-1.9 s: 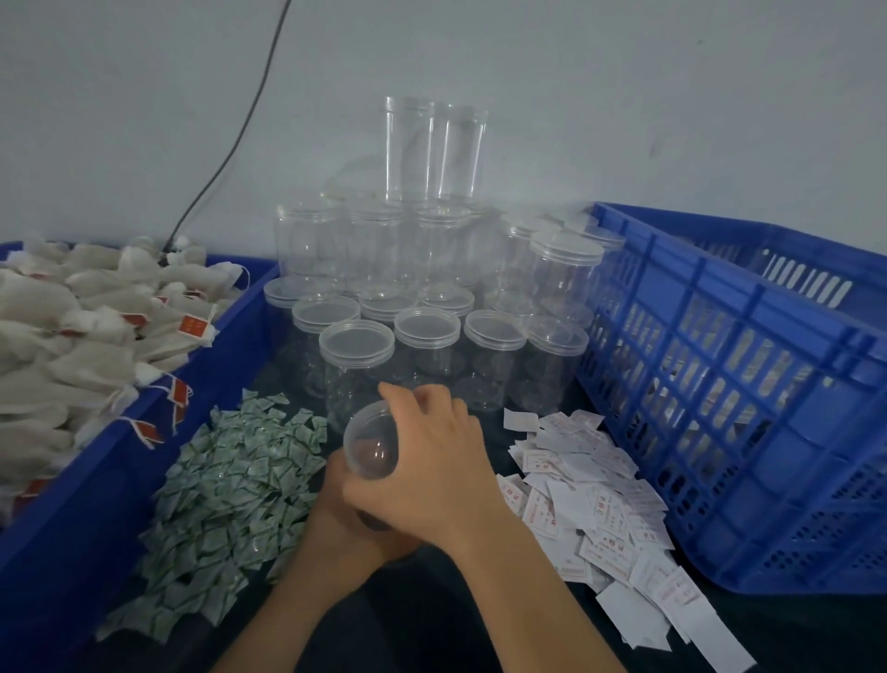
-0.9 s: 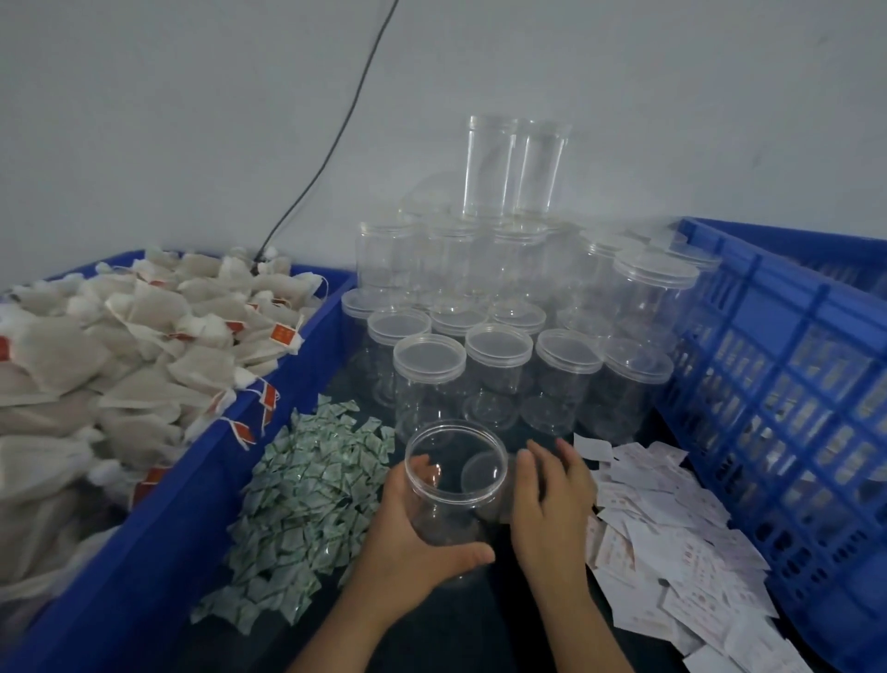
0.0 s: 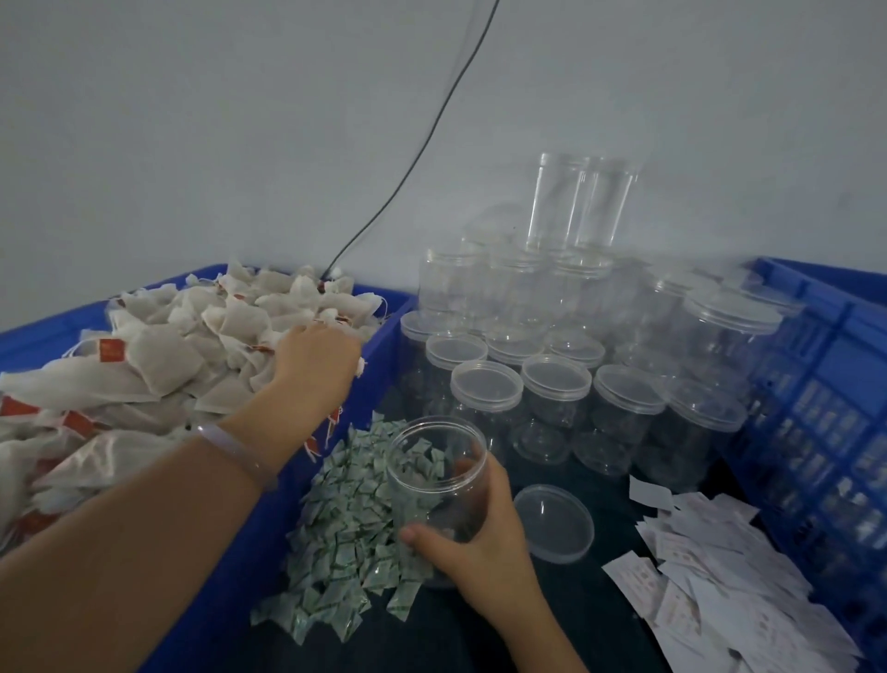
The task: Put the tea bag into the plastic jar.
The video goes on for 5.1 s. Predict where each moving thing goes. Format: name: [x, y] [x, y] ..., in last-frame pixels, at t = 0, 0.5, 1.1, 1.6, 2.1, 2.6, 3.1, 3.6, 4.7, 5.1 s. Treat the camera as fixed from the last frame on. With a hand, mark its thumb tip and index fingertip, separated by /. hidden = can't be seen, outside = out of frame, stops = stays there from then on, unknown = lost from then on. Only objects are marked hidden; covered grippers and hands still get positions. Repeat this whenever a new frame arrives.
clear plastic jar: [439, 500] [455, 510] [462, 535] [456, 536] [449, 534] [451, 536] [446, 538] stops
white tea bag with red tag: [349, 361] [476, 413] [442, 548] [439, 549] hidden hidden hidden hidden hidden hidden
white tea bag with red tag: hidden hidden hidden [325, 348] [459, 548] [462, 547] [459, 547] hidden hidden hidden
white tea bag with red tag: hidden hidden hidden hidden hidden [315, 385] [359, 343] [443, 542] stops
left hand: [340, 363]/[347, 354] [463, 365]/[451, 368] [318, 400]/[334, 381] [339, 309]/[341, 293] [461, 420]/[471, 406] [315, 363]/[321, 368] [347, 258]/[357, 262] [339, 410]/[359, 383] [289, 414]/[315, 398] [323, 330]/[313, 333]
right hand: [395, 541]/[450, 439] [402, 551]/[469, 446] [417, 595]/[476, 474] [411, 598]/[474, 473] [402, 596]/[468, 467] [402, 613]/[467, 472] stops

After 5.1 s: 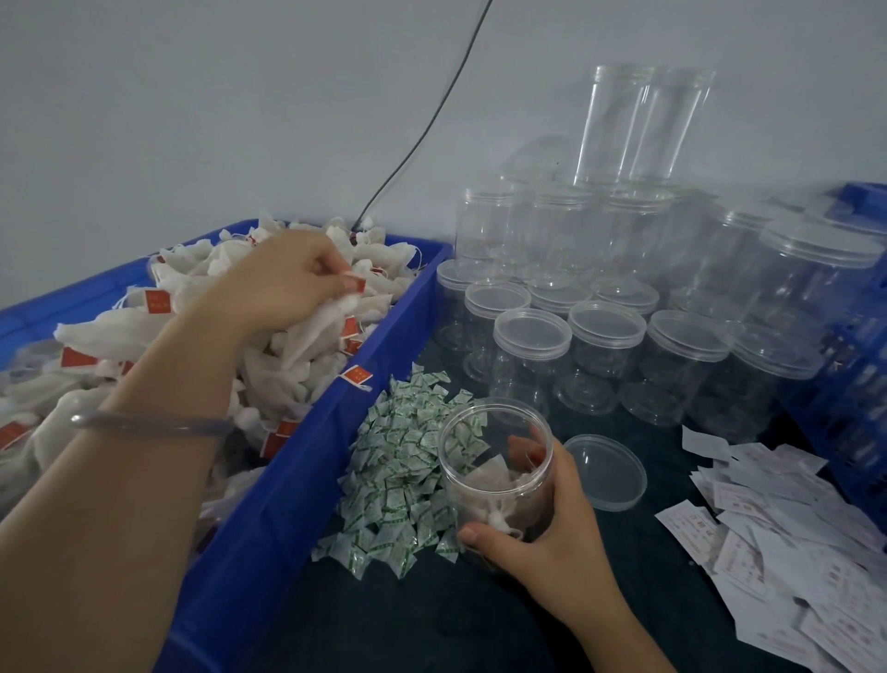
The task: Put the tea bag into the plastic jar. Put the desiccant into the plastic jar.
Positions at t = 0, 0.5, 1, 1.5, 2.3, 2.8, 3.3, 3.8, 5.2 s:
clear plastic jar: [496, 484] [493, 485] [492, 485] [493, 483] [496, 496] [536, 507] [582, 521] [575, 518] [594, 503]
white tea bag with red tag: [316, 330] [452, 353] [489, 469] [491, 468] hidden hidden hidden hidden hidden
white tea bag with red tag: hidden hidden hidden [334, 325] [533, 457] [532, 506] [594, 506] [580, 505] [602, 509]
left hand: [363, 277]/[354, 280] [481, 247]/[474, 253] [358, 406]/[348, 375] [327, 170]/[336, 177] [537, 428]/[511, 407] [547, 491]/[532, 496] [627, 397]/[651, 397] [497, 468]/[491, 440] [634, 551]/[577, 409]
right hand: [456, 550]/[517, 422] [452, 550]/[513, 422] [449, 549]/[507, 424] [455, 551]/[510, 422] [457, 534]/[502, 432] [476, 537]/[544, 422] [533, 563]/[591, 446] [525, 569]/[583, 456] [623, 573]/[642, 457]

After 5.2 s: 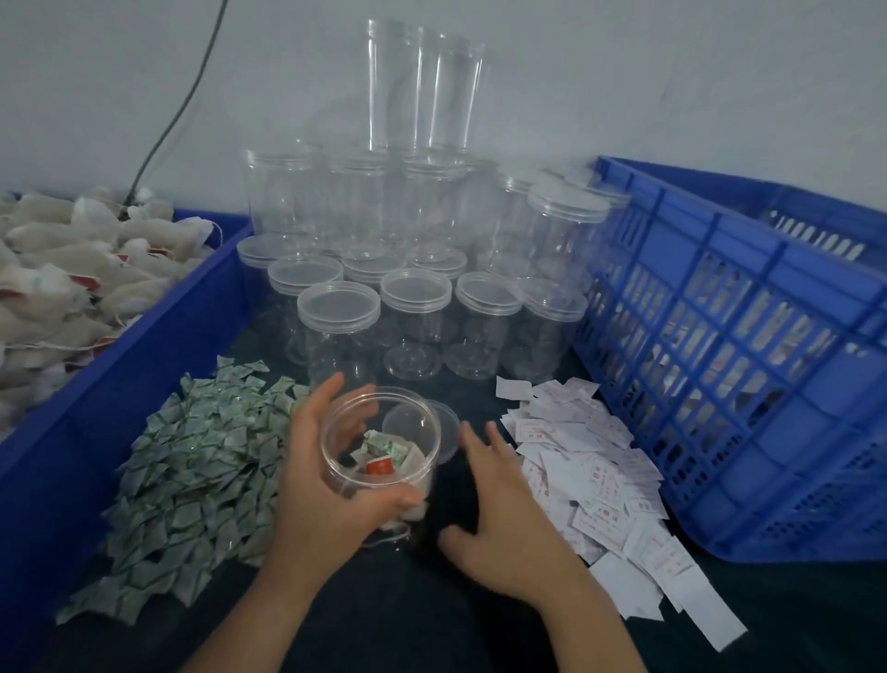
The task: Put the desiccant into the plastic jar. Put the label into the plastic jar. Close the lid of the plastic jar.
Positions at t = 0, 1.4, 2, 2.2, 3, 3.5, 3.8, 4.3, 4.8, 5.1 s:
clear plastic jar: [381, 465] [375, 464] [368, 478] [366, 482] [373, 483] [368, 476] [372, 473] [370, 476] [379, 468] [486, 434]
clear plastic lid: [423, 432] [420, 401] [367, 427] [365, 431] [371, 428] [370, 429] [373, 430] [374, 431] [377, 433] [480, 393]
small green desiccant packet: [384, 447] [379, 442] hidden hidden hidden hidden hidden hidden [385, 449] [494, 408]
white paper label: hidden [354, 447] [352, 443] [350, 441] [356, 432] [354, 439] [358, 440] [357, 441] [363, 445] [464, 407]
left hand: [419, 502]/[363, 375] [407, 505]/[357, 390] [407, 476]/[370, 402] [409, 483]/[375, 402] [406, 496]/[379, 404] [413, 485]/[392, 396] [415, 494]/[374, 401] [420, 478]/[375, 390] [412, 460]/[379, 404] [550, 542]/[463, 349]
right hand: [434, 521]/[447, 410] [415, 405]/[436, 355] [309, 468]/[302, 402] [316, 473]/[290, 419] [295, 450]/[351, 378] [311, 485]/[343, 373] [299, 470]/[332, 377] [306, 474]/[337, 375] [317, 509]/[360, 411] [408, 481]/[484, 351]

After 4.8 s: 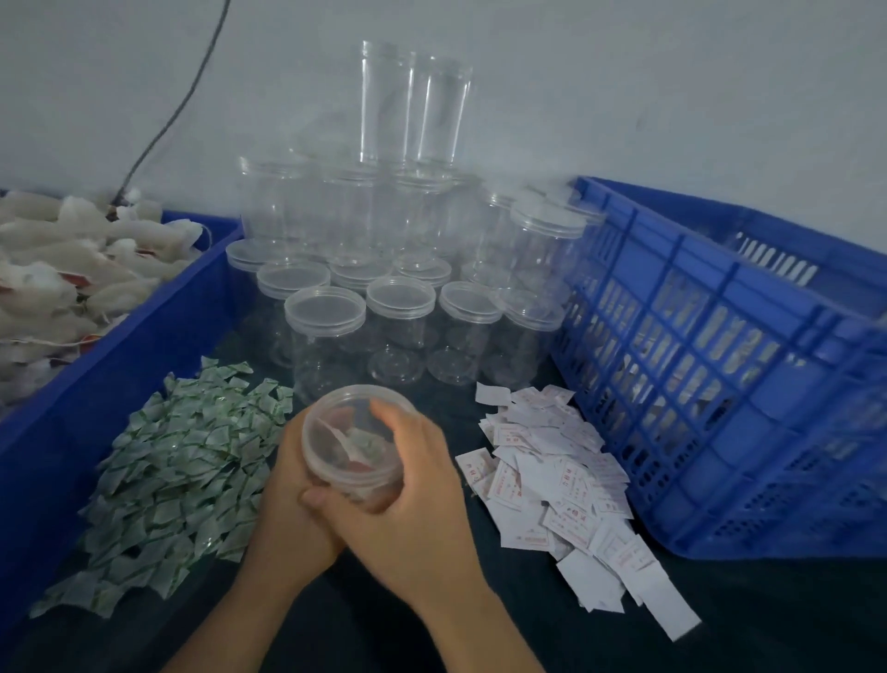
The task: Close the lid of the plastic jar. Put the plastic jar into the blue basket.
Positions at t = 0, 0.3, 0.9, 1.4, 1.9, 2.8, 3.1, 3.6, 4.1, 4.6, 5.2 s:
clear plastic jar: [360, 465] [460, 431] [868, 172] [853, 305] hidden hidden hidden hidden hidden hidden hidden
clear plastic lid: [359, 433] [462, 392] outside hidden hidden hidden hidden hidden hidden hidden hidden
small green desiccant packet: [366, 447] [469, 406] hidden hidden hidden hidden hidden hidden hidden hidden hidden
white paper label: [345, 443] [441, 405] hidden hidden hidden hidden hidden hidden hidden hidden hidden
clear plastic jar: [328, 352] [328, 352] [328, 352] [328, 352] [328, 352] [328, 352] [328, 352] [328, 352] [330, 355] [336, 436] [380, 448]
clear plastic lid: [324, 309] [324, 309] [324, 309] [324, 309] [324, 309] [324, 309] [324, 309] [324, 309] [326, 321] [302, 377] [383, 405]
left hand: [391, 457]/[362, 405] [518, 531]/[442, 352] [605, 430]/[561, 315] [781, 298]/[776, 236] [788, 289]/[764, 296] [779, 296]/[795, 315] [820, 265]/[856, 274] [480, 387]/[492, 342] [353, 357]/[318, 328] [321, 403]/[296, 349] [409, 498]/[370, 383]
right hand: [299, 503]/[343, 409] [387, 472]/[460, 354] [879, 73]/outside [791, 281]/[806, 264] [791, 314]/[784, 290] [793, 314]/[782, 306] [765, 292]/[746, 277] [569, 301]/[580, 274] [342, 450]/[354, 409] [359, 429]/[360, 409] [354, 453]/[403, 364]

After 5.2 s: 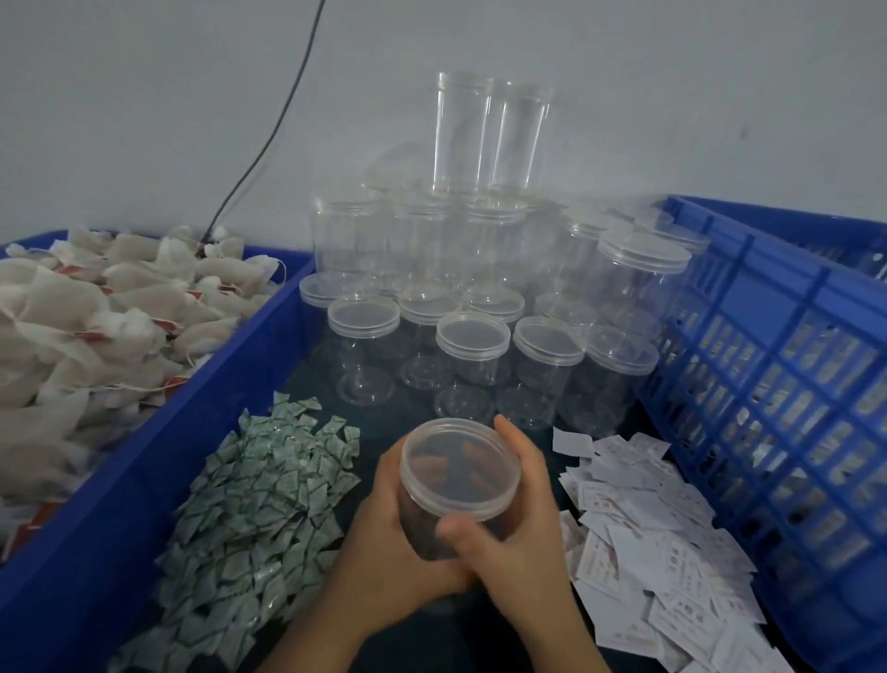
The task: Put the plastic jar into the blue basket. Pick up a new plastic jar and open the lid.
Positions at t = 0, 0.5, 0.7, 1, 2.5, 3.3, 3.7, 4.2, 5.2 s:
clear plastic jar: [455, 516] [448, 517] [437, 499] [434, 506] [429, 509] [430, 501] [427, 497] [429, 498] [438, 519]
clear plastic lid: [459, 468] [450, 463] [438, 448] [430, 443] [436, 434] [436, 436] [433, 432] [436, 432] [445, 442]
left hand: [487, 580]/[444, 439] [473, 557]/[436, 440] [485, 543]/[427, 429] [477, 555]/[433, 435] [463, 552]/[426, 448] [460, 542]/[420, 440] [462, 543]/[418, 441] [460, 543]/[419, 444] [444, 562]/[437, 448]
right hand: [430, 531]/[482, 421] [403, 533]/[466, 417] [361, 503]/[433, 384] [375, 472]/[410, 401] [372, 466]/[397, 388] [389, 471]/[408, 366] [383, 472]/[418, 371] [381, 457]/[423, 359] [429, 475]/[412, 374]

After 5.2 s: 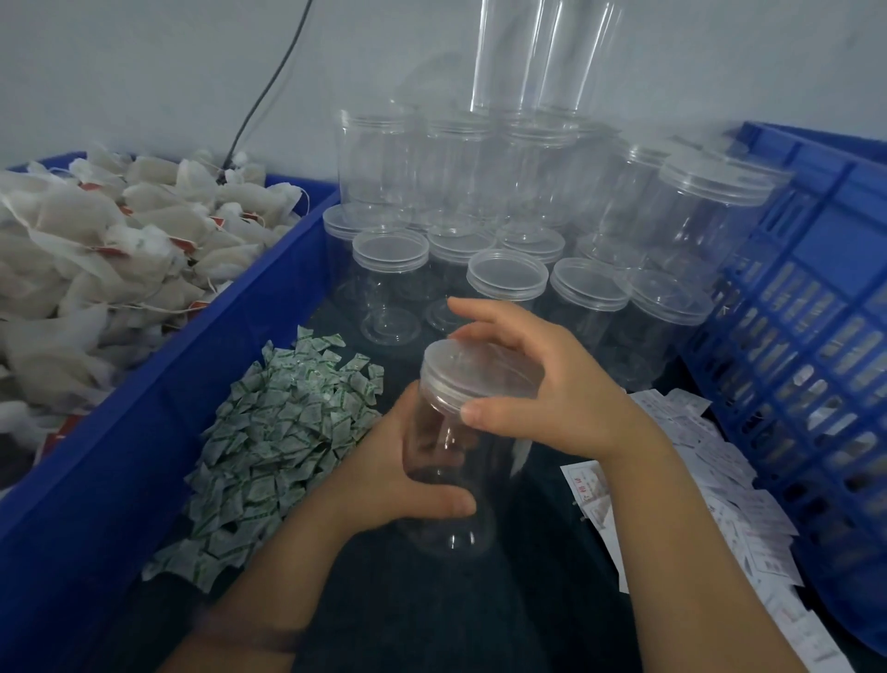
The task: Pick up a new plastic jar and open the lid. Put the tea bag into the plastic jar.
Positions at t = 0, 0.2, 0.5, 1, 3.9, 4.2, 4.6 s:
clear plastic jar: [464, 458] [453, 508] [421, 407] [419, 398] [335, 468] [338, 468] [342, 470]
clear plastic lid: [480, 376] [513, 350] [521, 353] [470, 416] stops
white tea bag with red tag: hidden hidden hidden hidden [205, 263] [205, 263] [190, 287]
left hand: [470, 500]/[465, 387] [458, 524]/[516, 456] [430, 435]/[420, 363] [448, 436]/[406, 344] outside/[5, 117] [218, 231]/[139, 191] [176, 258]/[184, 263]
right hand: [460, 410]/[443, 305] [521, 352]/[453, 314] [506, 331]/[518, 309] [486, 389]/[462, 333] [275, 598]/[354, 390] [273, 611]/[352, 398] [284, 609]/[356, 399]

